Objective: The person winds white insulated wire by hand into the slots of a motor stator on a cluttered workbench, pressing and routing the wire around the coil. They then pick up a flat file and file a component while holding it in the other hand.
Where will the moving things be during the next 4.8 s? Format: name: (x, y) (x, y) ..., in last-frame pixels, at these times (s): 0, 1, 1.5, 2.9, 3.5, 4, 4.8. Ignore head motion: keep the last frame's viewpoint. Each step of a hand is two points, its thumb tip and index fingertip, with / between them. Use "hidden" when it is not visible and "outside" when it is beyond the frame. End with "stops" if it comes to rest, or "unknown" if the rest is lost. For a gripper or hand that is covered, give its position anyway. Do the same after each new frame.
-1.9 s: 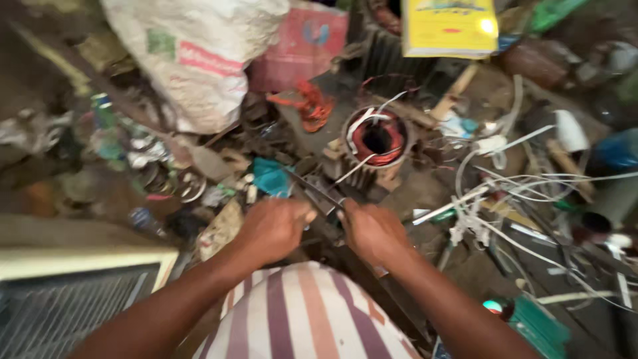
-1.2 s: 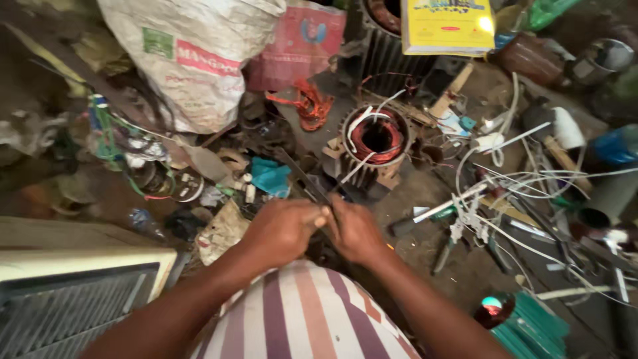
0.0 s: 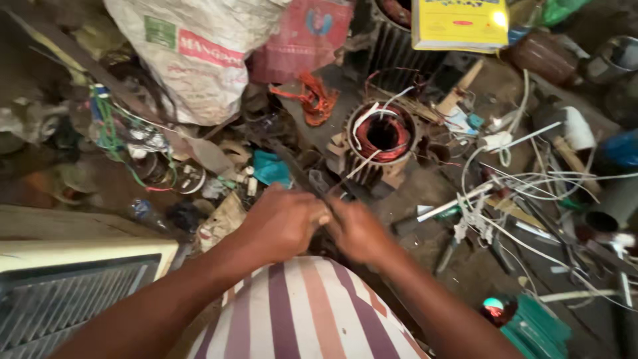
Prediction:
flat metal file blade: (311, 187) (349, 180) (381, 163) (341, 176) (338, 174) (346, 172) (333, 176)
white-sleeved copper lead wire: (359, 168) (369, 159) (370, 159) (359, 163) stops
left hand: (318, 221)/(319, 219) (306, 189)/(315, 212) (314, 184)/(317, 162) (320, 209)/(321, 202) (322, 188)/(327, 195) (327, 207)/(324, 201) (315, 188)/(323, 191)
right hand: (328, 205)/(333, 198) (337, 196)/(338, 204) (369, 164)/(350, 169) (347, 200)/(356, 194) (338, 190)/(345, 188) (347, 198)/(353, 193) (337, 193)/(343, 190)

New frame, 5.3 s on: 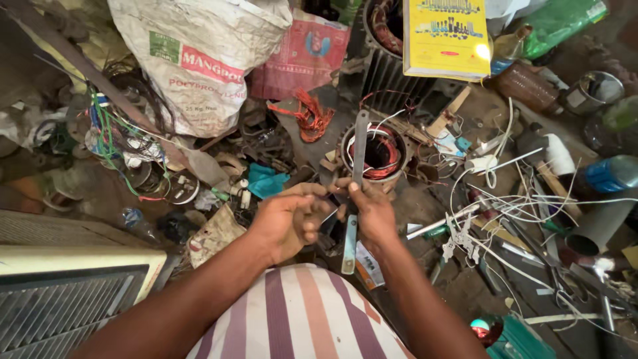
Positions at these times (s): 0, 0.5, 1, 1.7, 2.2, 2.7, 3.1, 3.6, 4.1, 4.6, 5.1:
flat metal file blade: (356, 189) (363, 180) (321, 190) (323, 175) (319, 189) (320, 200) (338, 195) (333, 189) (328, 186) (347, 189) (356, 185)
white-sleeved copper lead wire: (365, 172) (349, 178) (350, 179) (352, 175) (349, 180) (347, 180) (352, 178) (352, 178) (351, 176) (349, 177) (345, 179)
left hand: (309, 197)/(321, 189) (306, 216)/(317, 195) (310, 227)/(314, 216) (312, 213)/(308, 207) (316, 221)/(311, 213) (304, 199)/(306, 206) (316, 221)/(311, 215) (318, 228)/(313, 221) (301, 196)/(304, 201) (294, 188)/(304, 186) (304, 201)/(307, 155)
right hand: (353, 185)/(341, 185) (354, 193)/(348, 186) (327, 214)/(336, 214) (332, 208)/(341, 206) (327, 211)/(337, 209) (325, 211)/(332, 207) (333, 214)/(343, 211) (329, 212)/(338, 210) (325, 203)/(331, 199) (339, 193)/(328, 193) (351, 181)/(337, 181)

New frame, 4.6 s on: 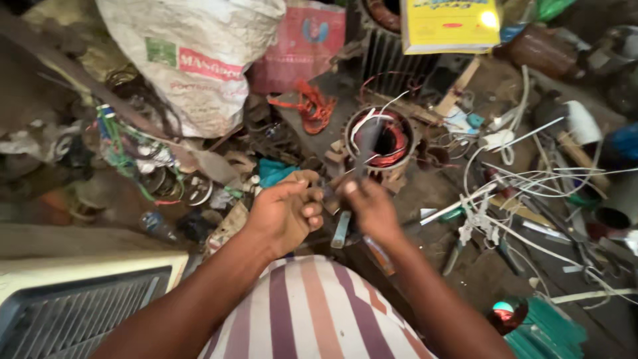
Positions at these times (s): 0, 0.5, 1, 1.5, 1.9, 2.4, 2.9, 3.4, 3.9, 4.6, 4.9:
flat metal file blade: (356, 179) (366, 174) (327, 181) (330, 174) (328, 178) (331, 181) (341, 171) (333, 175) (375, 181) (338, 176) (323, 175)
left hand: (301, 184)/(312, 180) (313, 195)/(312, 149) (313, 206)/(317, 190) (312, 195)/(316, 201) (315, 201)/(311, 197) (321, 198)/(318, 204) (323, 194)/(321, 199) (325, 193)/(326, 199) (313, 189)/(318, 180) (317, 201)/(314, 195) (318, 196)/(312, 193)
right hand: (348, 184)/(337, 185) (359, 171)/(346, 171) (333, 195)/(342, 193) (332, 195)/(342, 196) (335, 200)/(346, 202) (332, 196)/(339, 193) (335, 190)/(334, 185) (330, 197)/(330, 191) (372, 169)/(353, 171) (339, 195)/(345, 194) (330, 195)/(335, 194)

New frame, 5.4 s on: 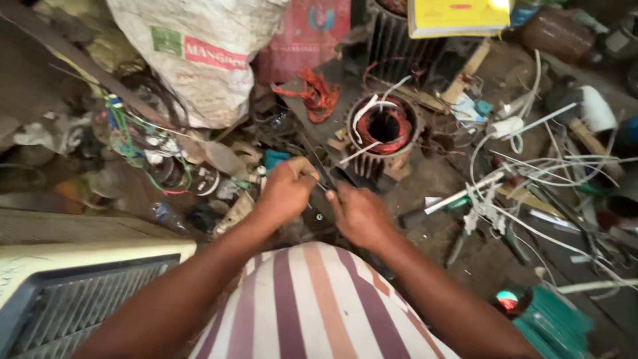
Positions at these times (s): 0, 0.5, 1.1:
flat metal file blade: (325, 176) (324, 177) (350, 189)
left hand: (314, 177)/(314, 179) (314, 190)/(314, 182) (317, 185)/(321, 186)
right hand: (334, 186)/(343, 190) (332, 188)/(340, 191) (344, 175)/(343, 183)

